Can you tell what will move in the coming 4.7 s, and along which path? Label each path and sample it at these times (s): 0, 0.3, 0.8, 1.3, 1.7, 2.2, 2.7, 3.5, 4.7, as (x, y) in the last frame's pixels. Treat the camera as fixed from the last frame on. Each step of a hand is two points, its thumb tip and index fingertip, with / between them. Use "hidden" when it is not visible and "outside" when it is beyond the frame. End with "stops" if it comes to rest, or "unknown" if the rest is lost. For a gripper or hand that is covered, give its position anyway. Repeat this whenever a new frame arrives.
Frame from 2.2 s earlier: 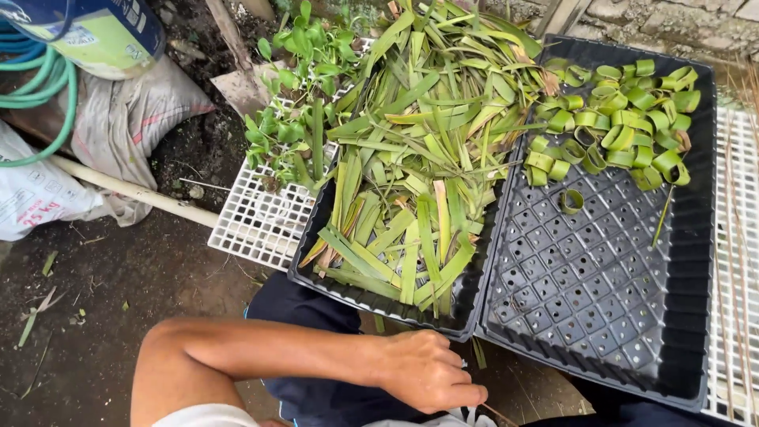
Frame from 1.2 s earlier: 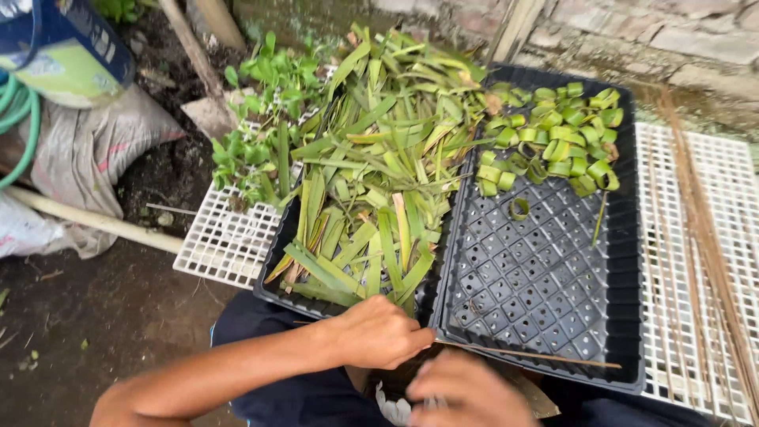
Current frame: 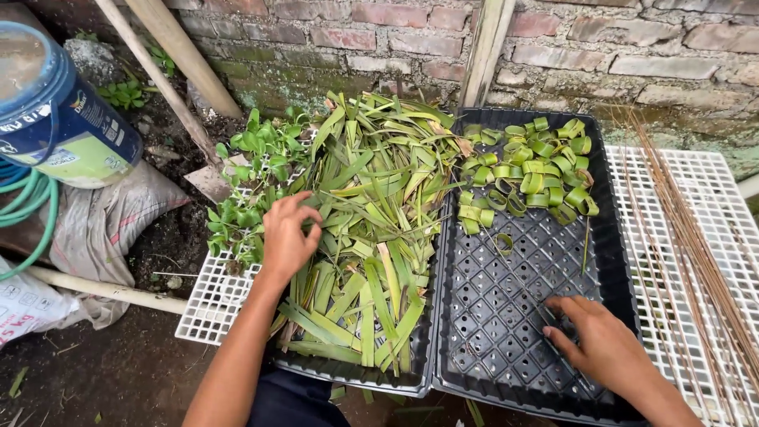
long green leaf strip: hidden hidden (319, 224) (348, 247) (379, 221) stops
left hand: (320, 231)/(321, 218) (335, 237)/(336, 222) (293, 207)/(289, 199) (318, 223)/(316, 214) (329, 231)/(331, 213) (301, 196)/(302, 192) (354, 214)/(355, 225) (329, 232)/(332, 230) (373, 308)/(354, 301)
right hand: (545, 332)/(546, 305) (540, 334)/(539, 307) (540, 335)/(539, 305) (526, 323)/(526, 301) (517, 328)/(518, 304) (524, 331)/(523, 306) (523, 334)/(522, 308) (521, 337)/(520, 312) (498, 349)/(490, 335)

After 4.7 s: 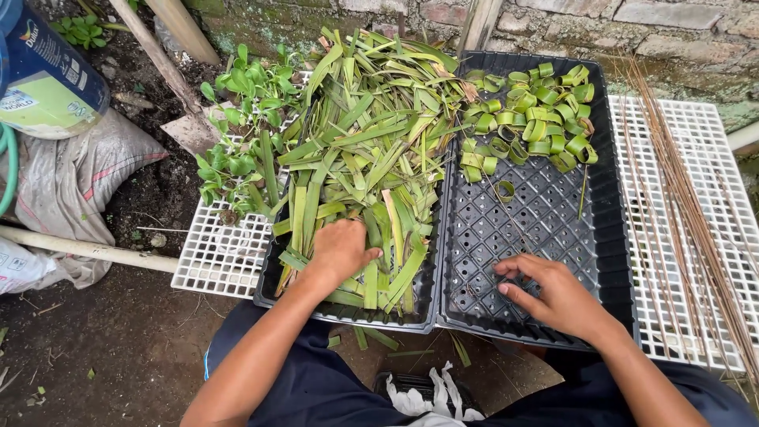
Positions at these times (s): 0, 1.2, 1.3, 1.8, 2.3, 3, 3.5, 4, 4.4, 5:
yellow-green leaf strip with tan tip: (394, 224) (394, 224) (394, 224) (394, 224) (394, 224) (412, 226) (432, 259) (441, 259) (444, 267) (448, 266)
left hand: (377, 253)/(357, 247) (393, 246)/(374, 225) (400, 267)/(388, 258) (333, 209)/(332, 192) (377, 244)/(395, 228) (414, 221)/(421, 217) (432, 245)/(429, 257) (432, 255)/(447, 240) (435, 259)/(453, 246) (440, 262)/(453, 253)
right hand: (503, 286)/(495, 273) (506, 288)/(497, 271) (505, 287)/(498, 272) (506, 286)/(500, 272) (502, 287)/(496, 272) (484, 280)/(477, 262) (442, 282)/(430, 282) (443, 274)/(458, 232) (444, 278)/(453, 237) (454, 267)/(462, 232)

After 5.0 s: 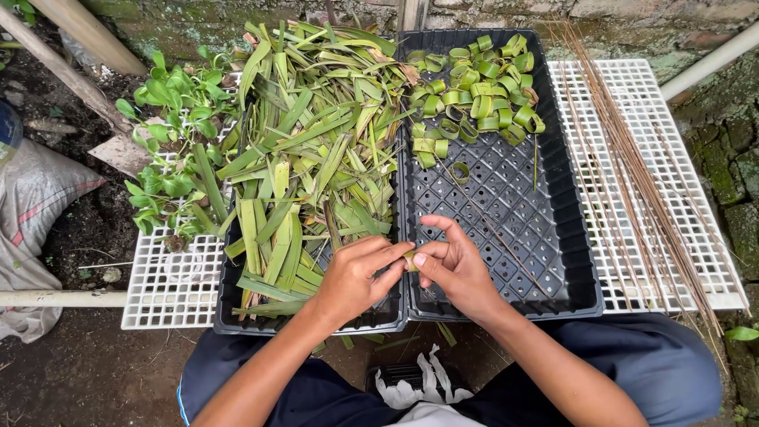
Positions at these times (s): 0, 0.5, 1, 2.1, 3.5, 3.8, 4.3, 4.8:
thin brown stick: (496, 234) (496, 234) (496, 234) (496, 234) (496, 234) (496, 234) (491, 203) (464, 250)
yellow-green leaf strip with tan tip: (410, 260) (415, 265) (414, 267) (414, 255) (410, 250) (407, 250) (348, 212) (320, 184)
left hand: (402, 257)/(414, 246) (407, 259)/(419, 253) (408, 262)/(421, 253) (402, 253)/(412, 247) (411, 263)/(413, 254) (410, 258)/(414, 248) (349, 217)/(354, 209) (328, 192)/(331, 186)
right hand: (418, 259)/(421, 222) (418, 262)/(423, 224) (416, 272)/(422, 226) (424, 265)/(432, 238) (417, 261)/(417, 261) (423, 251)/(423, 244) (496, 213)/(489, 206) (475, 259)/(462, 249)

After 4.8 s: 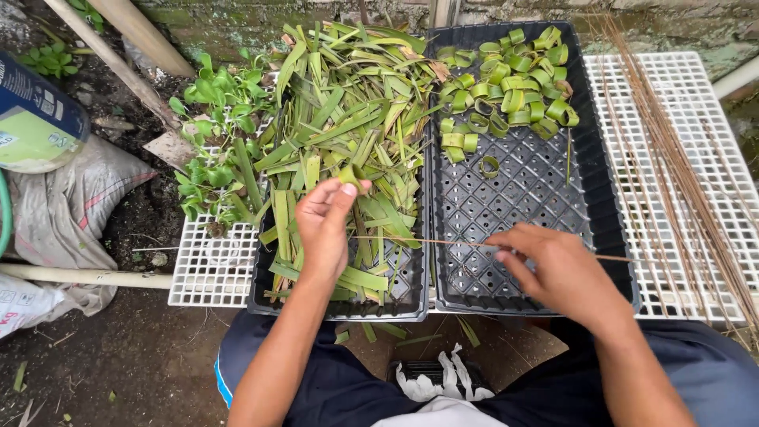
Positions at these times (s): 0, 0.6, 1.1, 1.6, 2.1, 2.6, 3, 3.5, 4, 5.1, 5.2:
thin brown stick: (486, 244) (555, 259) (566, 269) (559, 273) (555, 256) (559, 251) (547, 249) (551, 250) (555, 253) (570, 259) (577, 256)
yellow-green leaf strip with tan tip: (349, 178) (461, 230) (465, 236) (472, 246) (470, 236) (471, 246) (472, 252) (476, 244) (474, 244) (449, 273) (449, 249)
left hand: (355, 186)/(359, 180) (465, 237)/(471, 227) (466, 249)/(468, 230) (467, 249)/(482, 244) (462, 250)/(467, 240) (463, 253)/(472, 251) (466, 256)/(478, 257) (464, 249)/(476, 244) (471, 258)/(478, 246) (447, 283)/(449, 278) (444, 260)/(450, 249)
right hand: (498, 255)/(486, 246) (494, 248)/(482, 245) (484, 253)/(484, 247) (481, 250)/(476, 255) (488, 244)/(477, 243) (485, 250)/(474, 252) (482, 257)/(472, 258) (490, 250)/(481, 250) (486, 254)/(478, 253) (524, 261)/(514, 264) (534, 256)/(528, 260)

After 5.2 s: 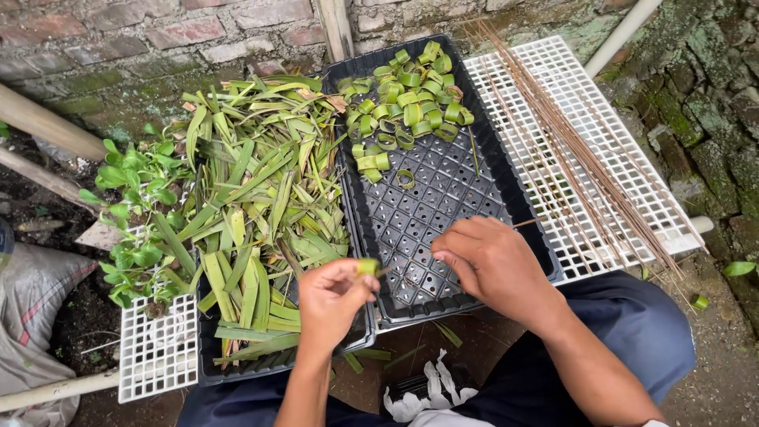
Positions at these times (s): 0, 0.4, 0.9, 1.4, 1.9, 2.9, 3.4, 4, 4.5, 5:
thin brown stick: (463, 246) (462, 246) (461, 246) (460, 247) (442, 252) stops
yellow-green leaf strip with tan tip: (368, 267) (377, 237) hidden hidden hidden hidden hidden hidden hidden hidden
green leaf strip: hidden hidden hidden (328, 259) (325, 255) (359, 277) (360, 276) (363, 279) stops
left hand: (366, 278)/(368, 266) (377, 252)/(377, 246) (322, 191)/(320, 167) (298, 252)/(304, 243) (338, 267)/(338, 275) (349, 267)/(353, 260) (345, 267)/(350, 256) (348, 272)/(355, 263) (353, 274)/(362, 272) (346, 274)/(355, 273)
right hand: (431, 255)/(432, 258) (457, 248)/(467, 262) (464, 247)/(463, 256) (419, 284)/(420, 293) (401, 279)/(391, 261) (375, 291)/(361, 296) (370, 284)/(366, 258) (373, 277)/(368, 244) (378, 274)/(379, 247) (382, 267)/(381, 249)

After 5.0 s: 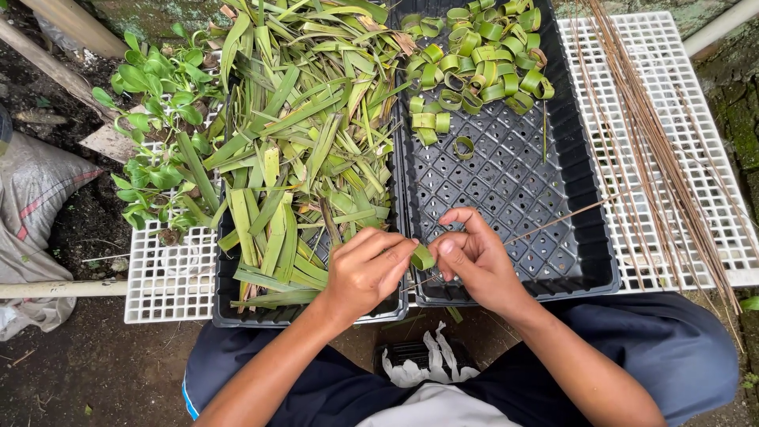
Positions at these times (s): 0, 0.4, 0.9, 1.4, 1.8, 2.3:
thin brown stick: (510, 242) (510, 242) (510, 242) (510, 242) (513, 229) (515, 257)
green leaf strip: (421, 256) (416, 255) (421, 241) (383, 222) (388, 223) (402, 230)
left hand: (409, 247)/(418, 248) (402, 255)/(415, 243) (407, 251)/(405, 241) (388, 233)/(390, 218) (393, 234)/(392, 220) (408, 242)/(409, 225)
right hand: (442, 244)/(441, 224) (426, 260)/(439, 230) (431, 251)/(452, 239) (421, 272)/(419, 261) (415, 275)/(416, 279) (424, 245)/(419, 245)

